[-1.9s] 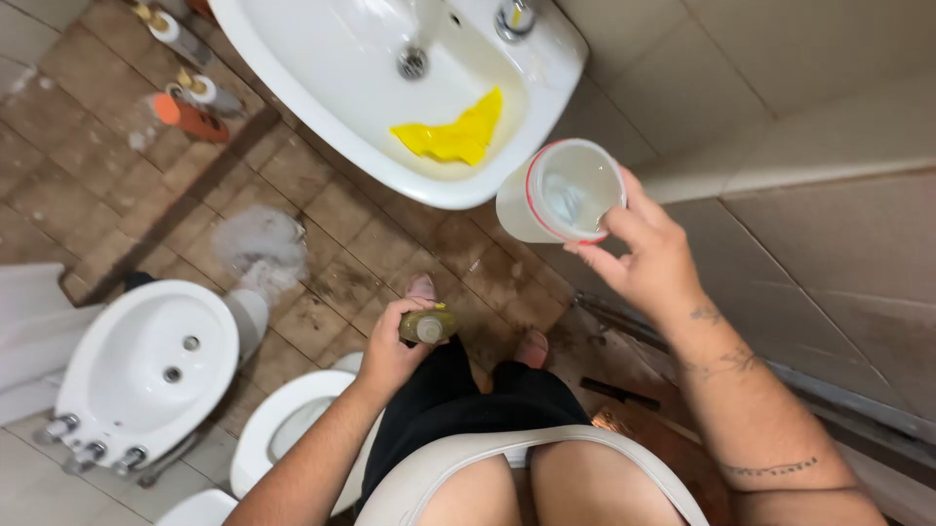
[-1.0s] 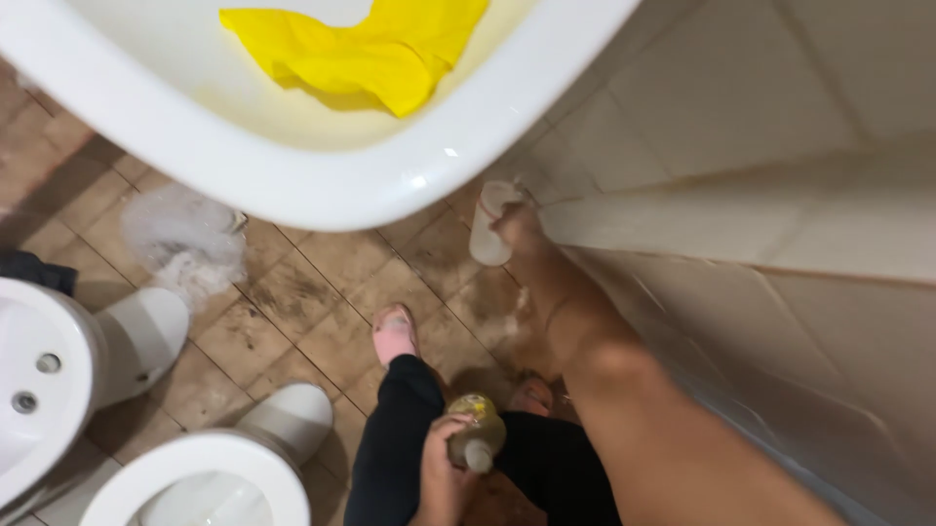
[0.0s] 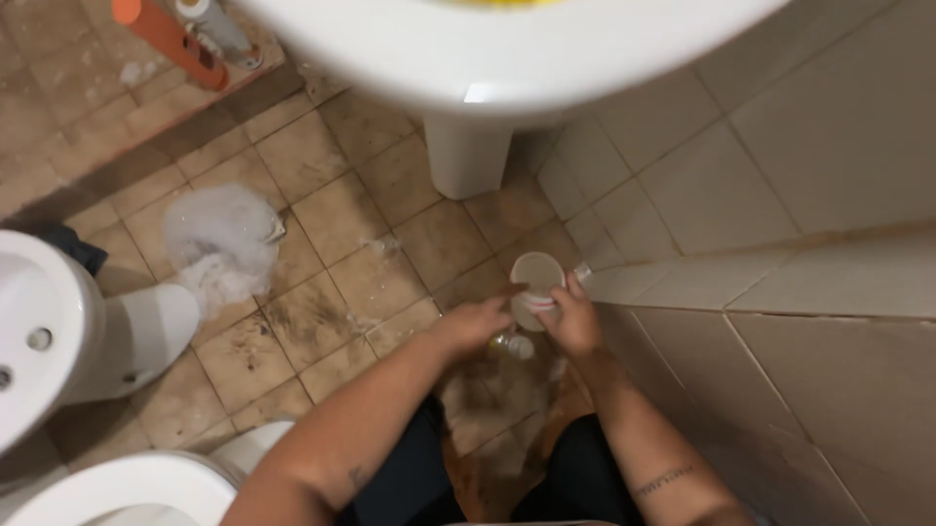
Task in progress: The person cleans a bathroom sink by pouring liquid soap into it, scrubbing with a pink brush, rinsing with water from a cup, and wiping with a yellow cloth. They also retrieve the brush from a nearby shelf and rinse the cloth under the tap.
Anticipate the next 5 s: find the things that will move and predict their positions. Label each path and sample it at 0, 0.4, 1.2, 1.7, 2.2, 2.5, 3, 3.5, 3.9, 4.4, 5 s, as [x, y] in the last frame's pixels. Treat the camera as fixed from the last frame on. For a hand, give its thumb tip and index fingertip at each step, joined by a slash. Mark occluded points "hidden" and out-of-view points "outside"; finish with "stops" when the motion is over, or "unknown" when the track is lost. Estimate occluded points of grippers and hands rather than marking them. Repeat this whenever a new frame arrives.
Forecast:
translucent plastic cup with red ring: [537, 286] [520, 305] [521, 308] [527, 219] [528, 188] [533, 189] [524, 255] [471, 255] [349, 322] outside outside
clear bottle of yellow liquid soap: [507, 342] [510, 344] [497, 367] [445, 358] [448, 368] [457, 386] [459, 411] [433, 338] [277, 331] outside outside
left hand: [521, 315]/[514, 302] [496, 364]/[508, 334] [479, 389]/[504, 354] [444, 378]/[449, 354] [445, 378]/[443, 359] [447, 404]/[460, 369] [452, 432]/[471, 398] [437, 353]/[450, 312] [291, 356]/[268, 317] outside outside
right hand: [535, 311]/[547, 297] [527, 336]/[538, 317] [502, 345]/[547, 298] [512, 238]/[542, 216] [518, 209]/[547, 178] [516, 206]/[550, 178] [501, 266]/[537, 232] [467, 281]/[484, 233] [347, 387]/[384, 285] outside/[74, 212] outside

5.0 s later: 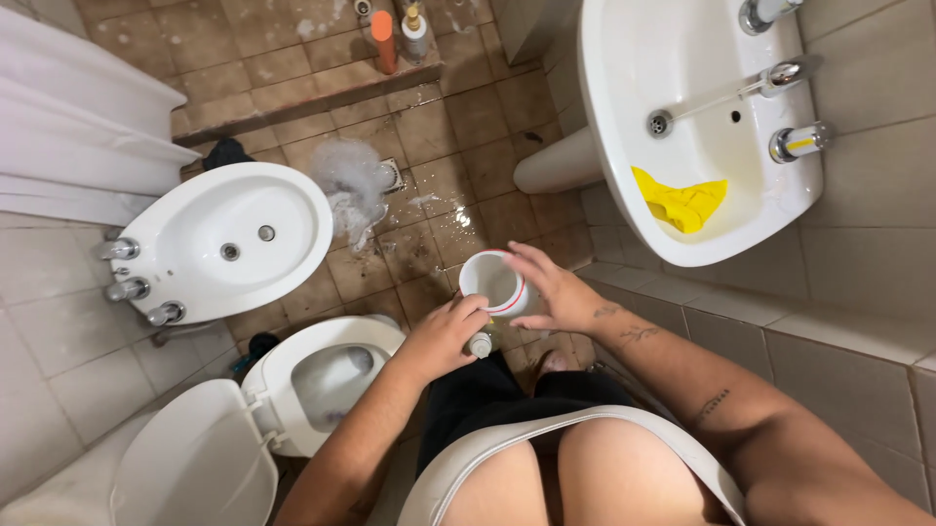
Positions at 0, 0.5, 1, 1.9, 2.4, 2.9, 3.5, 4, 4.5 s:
translucent plastic cup with red ring: [494, 283] [578, 279] [719, 276] [563, 190] [515, 144] [411, 128] [361, 57] [352, 62] [352, 62]
clear bottle of yellow liquid soap: [477, 340] [511, 322] [570, 284] [454, 245] [412, 189] [364, 191] [384, 192] [382, 139] [588, 130]
left hand: [475, 351]/[485, 324] [507, 348]/[513, 312] [567, 307]/[572, 268] [464, 267]/[450, 226] [422, 211]/[401, 170] [378, 198]/[354, 190] [392, 199]/[378, 187] [392, 147]/[370, 132] [576, 161]/[594, 101]
right hand: [513, 326]/[504, 256] [587, 315]/[611, 290] [742, 315]/[769, 297] [591, 227]/[608, 203] [533, 171]/[535, 151] [425, 142]/[427, 131] [377, 72]/[366, 59] [395, 148]/[384, 145] [596, 152]/[611, 109]

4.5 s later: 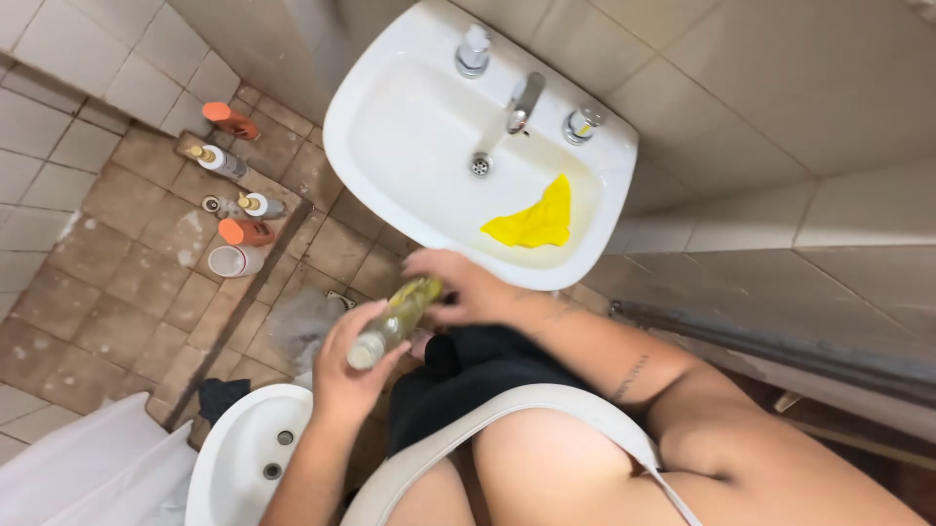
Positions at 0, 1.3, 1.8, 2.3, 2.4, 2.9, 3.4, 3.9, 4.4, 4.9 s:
clear bottle of yellow liquid soap: [395, 321] [272, 436] [281, 389] [265, 375] [274, 369] [301, 358] [492, 321] [639, 240] [689, 162] outside
yellow cloth: [535, 219] [274, 286] [207, 260] [220, 263] stops
left hand: [406, 346]/[380, 304] [291, 437]/[255, 436] [293, 390]/[273, 393] [277, 373]/[254, 377] [267, 373]/[242, 377] [233, 365]/[206, 334] [434, 280]/[452, 264] [522, 192]/[534, 187] [550, 177]/[534, 152] [412, 203]/[423, 200]
right hand: [420, 312]/[405, 273] [269, 299]/[276, 275] [218, 283]/[209, 257] [280, 346]/[275, 351] [307, 354]/[282, 360] [320, 364]/[300, 339] [494, 332]/[505, 305] [748, 325]/[694, 200] [709, 174]/[711, 160] [551, 2]/outside

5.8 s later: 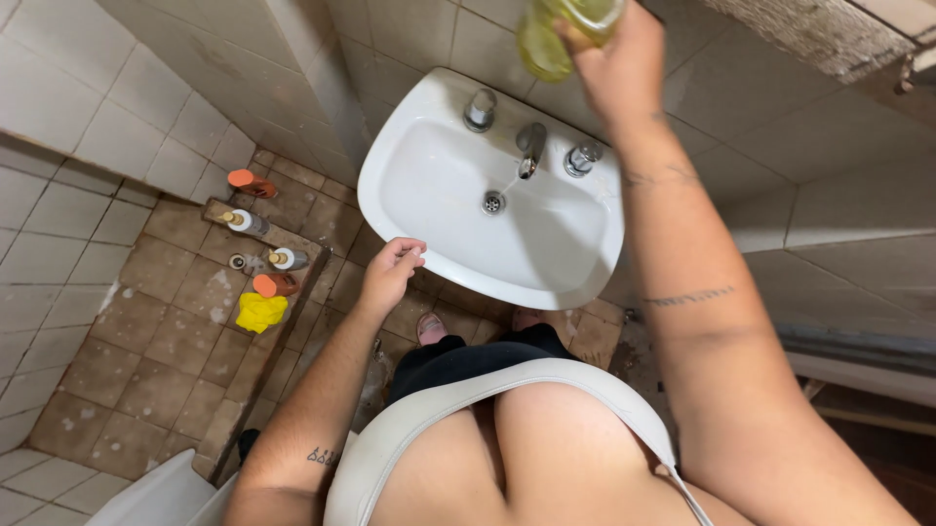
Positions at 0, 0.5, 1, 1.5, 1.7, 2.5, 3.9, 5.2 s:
clear bottle of yellow liquid soap: [563, 29] [632, 80] [608, 112] [725, 199] [655, 223] [531, 224] [729, 409] outside
left hand: [416, 252]/[425, 248] [423, 258]/[432, 256] [410, 271]/[418, 266] [438, 261]/[447, 259] [488, 247]/[503, 234] [576, 212]/[578, 172] [808, 426]/[813, 423] outside
right hand: [558, 22]/[581, 4] [627, 79]/[659, 58] [599, 120]/[630, 74] [748, 199]/[780, 180] [691, 221]/[681, 224] [535, 273]/[557, 204] [756, 420]/[768, 411] outside

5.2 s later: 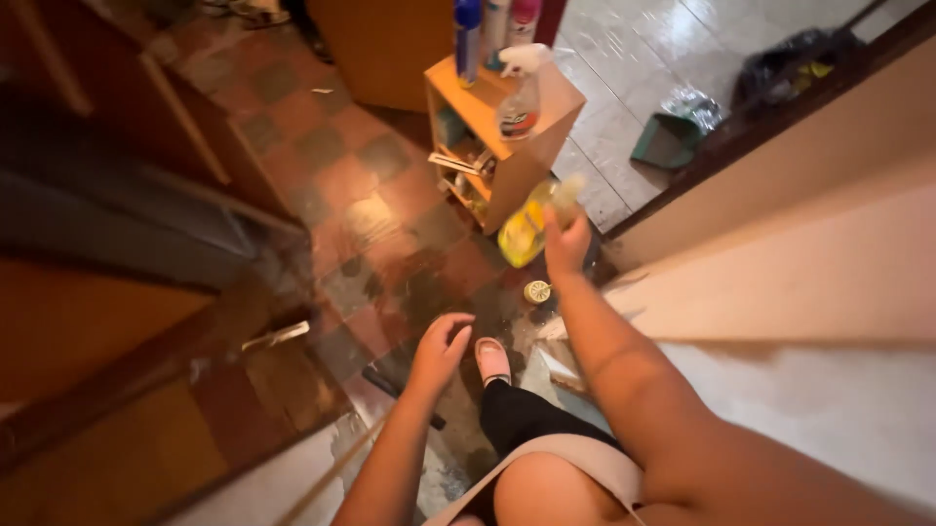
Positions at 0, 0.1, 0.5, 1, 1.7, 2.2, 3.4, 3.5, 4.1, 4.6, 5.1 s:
clear bottle of yellow liquid soap: [535, 224] [558, 169] [541, 86] [528, 96] stops
left hand: [465, 329]/[473, 318] [477, 289]/[483, 279] [408, 322]/[411, 321] [376, 245]/[381, 240] [415, 235]/[419, 232] [391, 246]/[392, 243] [393, 254]/[395, 253] [396, 253]/[398, 253] [399, 262]/[401, 261] [409, 247]/[411, 245] [421, 240]/[424, 238]
right hand: [544, 208]/[564, 213] [565, 152]/[584, 161] [538, 74]/[551, 65] [518, 230]/[524, 229] [451, 255]/[455, 249] [460, 229]/[465, 218] [489, 205]/[495, 185] [500, 208]/[508, 203] [481, 205]/[484, 206] [476, 198]/[479, 201] [491, 205]/[493, 210]

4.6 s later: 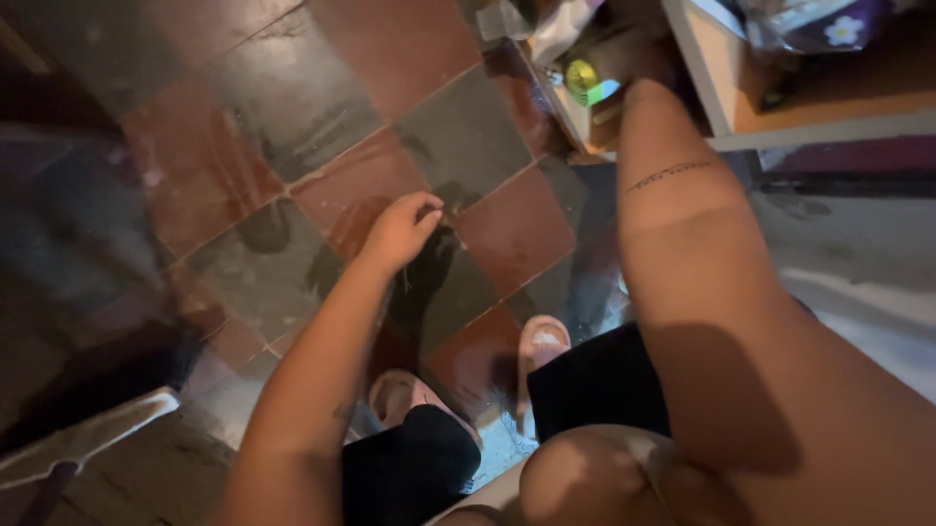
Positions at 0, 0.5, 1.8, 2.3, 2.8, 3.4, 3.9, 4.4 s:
left hand: [437, 217]/[438, 207] [471, 201]/[474, 192] unknown
right hand: [604, 88]/[604, 96] [634, 111]/[628, 123] unknown

